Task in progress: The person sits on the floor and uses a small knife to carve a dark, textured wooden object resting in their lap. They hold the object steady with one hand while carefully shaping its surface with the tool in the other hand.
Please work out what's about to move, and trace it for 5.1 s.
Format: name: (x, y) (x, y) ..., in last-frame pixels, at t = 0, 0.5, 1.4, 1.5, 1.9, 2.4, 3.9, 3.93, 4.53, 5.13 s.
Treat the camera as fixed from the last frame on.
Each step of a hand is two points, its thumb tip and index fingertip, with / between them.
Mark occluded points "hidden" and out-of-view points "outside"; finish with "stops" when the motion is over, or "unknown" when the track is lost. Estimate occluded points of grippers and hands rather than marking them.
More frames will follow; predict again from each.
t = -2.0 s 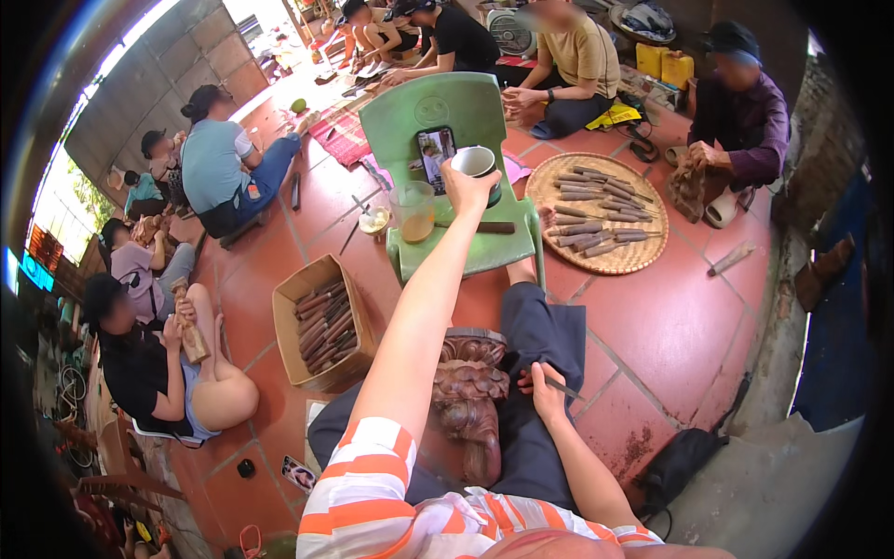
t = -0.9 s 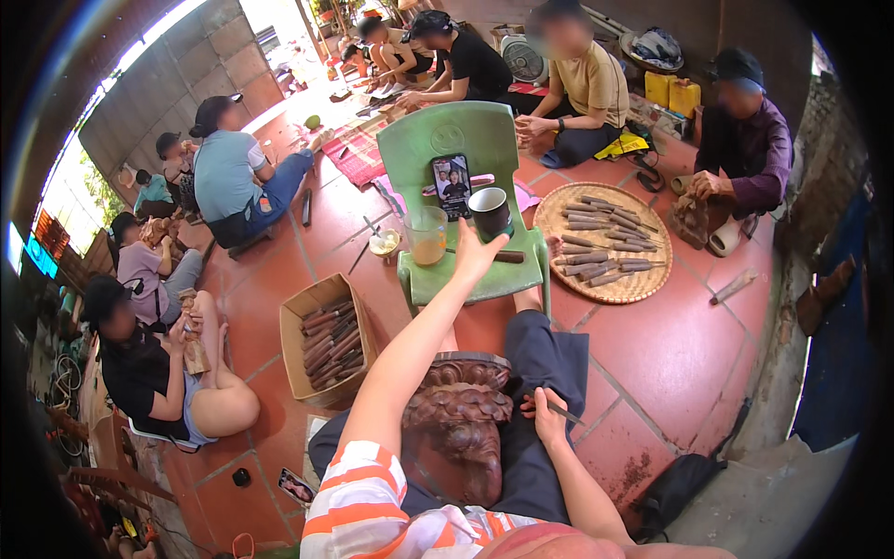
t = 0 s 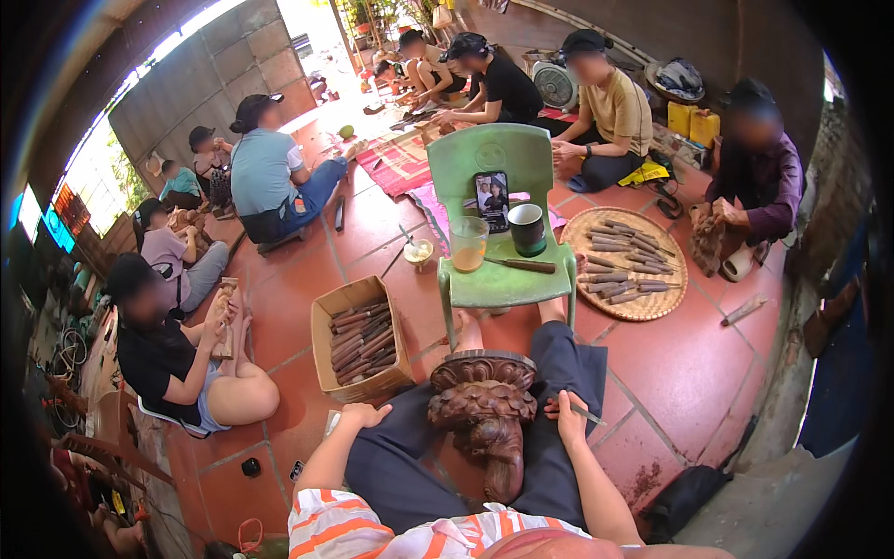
left hand: (393, 406)/(371, 415) (410, 429)/(381, 419) (494, 345)/(485, 347) (495, 344)/(483, 353) stops

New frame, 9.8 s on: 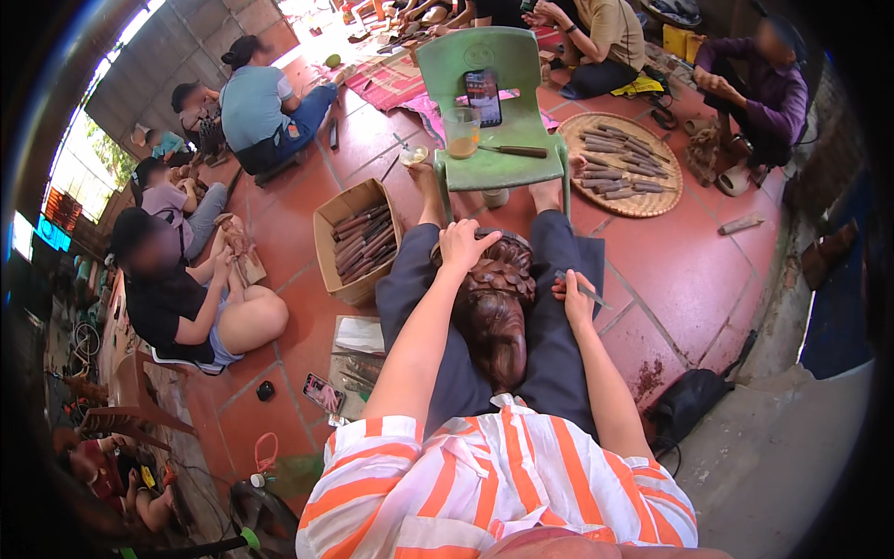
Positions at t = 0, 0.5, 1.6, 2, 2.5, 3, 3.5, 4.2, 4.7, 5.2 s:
small flat metal carving knife: (588, 293) (585, 297) (569, 294) (553, 311) (545, 303) (536, 293) (540, 285) (539, 281) (546, 286) (585, 311)
right hand: (571, 269)/(559, 280) (567, 273)/(558, 286) (549, 277)/(538, 285) (531, 293)/(523, 301) (520, 289)/(517, 297) (503, 286)/(505, 289) (507, 280)/(508, 288) (511, 279)/(510, 287) (512, 281)/(511, 289) (558, 298)/(554, 298)

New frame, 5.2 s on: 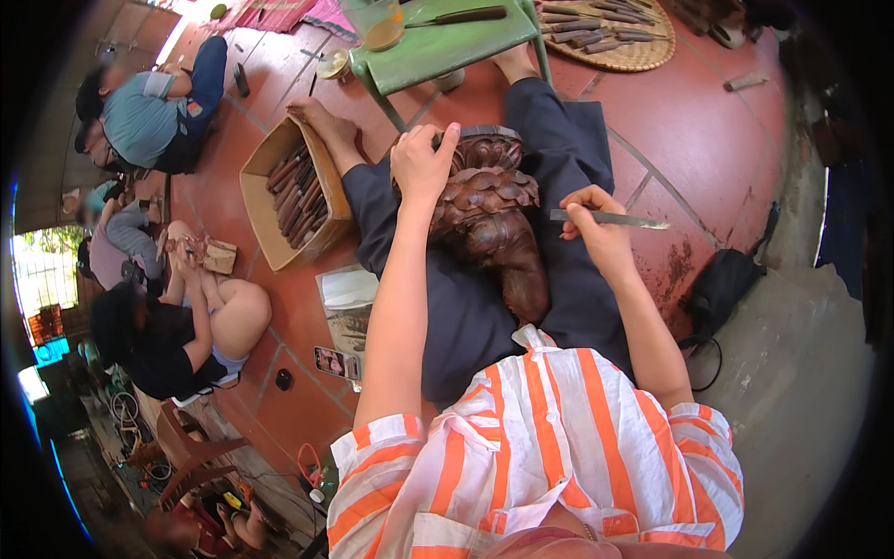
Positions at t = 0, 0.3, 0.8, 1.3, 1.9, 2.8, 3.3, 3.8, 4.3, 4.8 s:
small flat metal carving knife: (610, 218) (575, 225) (537, 223) (530, 224) (526, 224) (535, 226) (548, 234) (540, 231) (546, 221) (542, 232)
left hand: (459, 130)/(440, 135) (489, 203)/(459, 131) (495, 209)/(488, 165) stops
right hand: (573, 204)/(566, 204) (535, 212)/(532, 202) (513, 216)/(514, 206) stops

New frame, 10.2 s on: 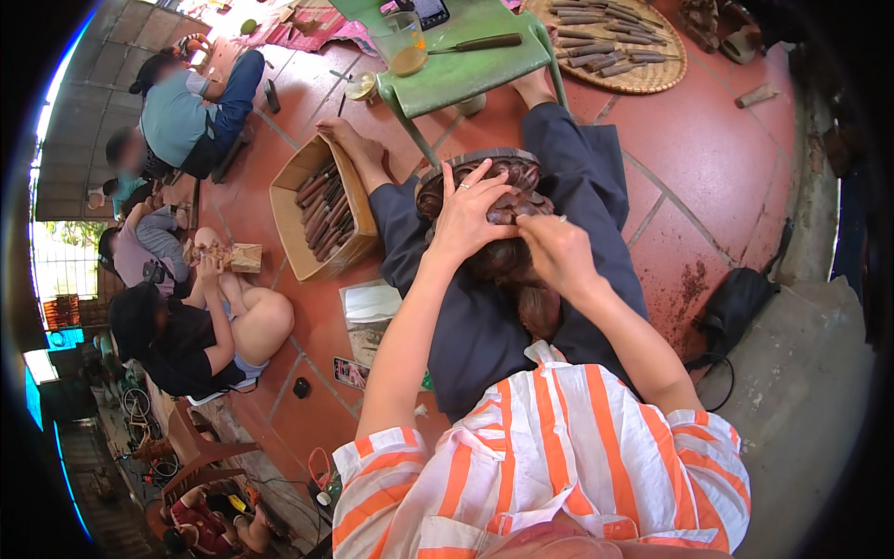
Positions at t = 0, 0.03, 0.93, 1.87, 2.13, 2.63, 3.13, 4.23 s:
small flat metal carving knife: (539, 243) (543, 262) (543, 276) (549, 245) (557, 261) (552, 260) (566, 255) (544, 261)

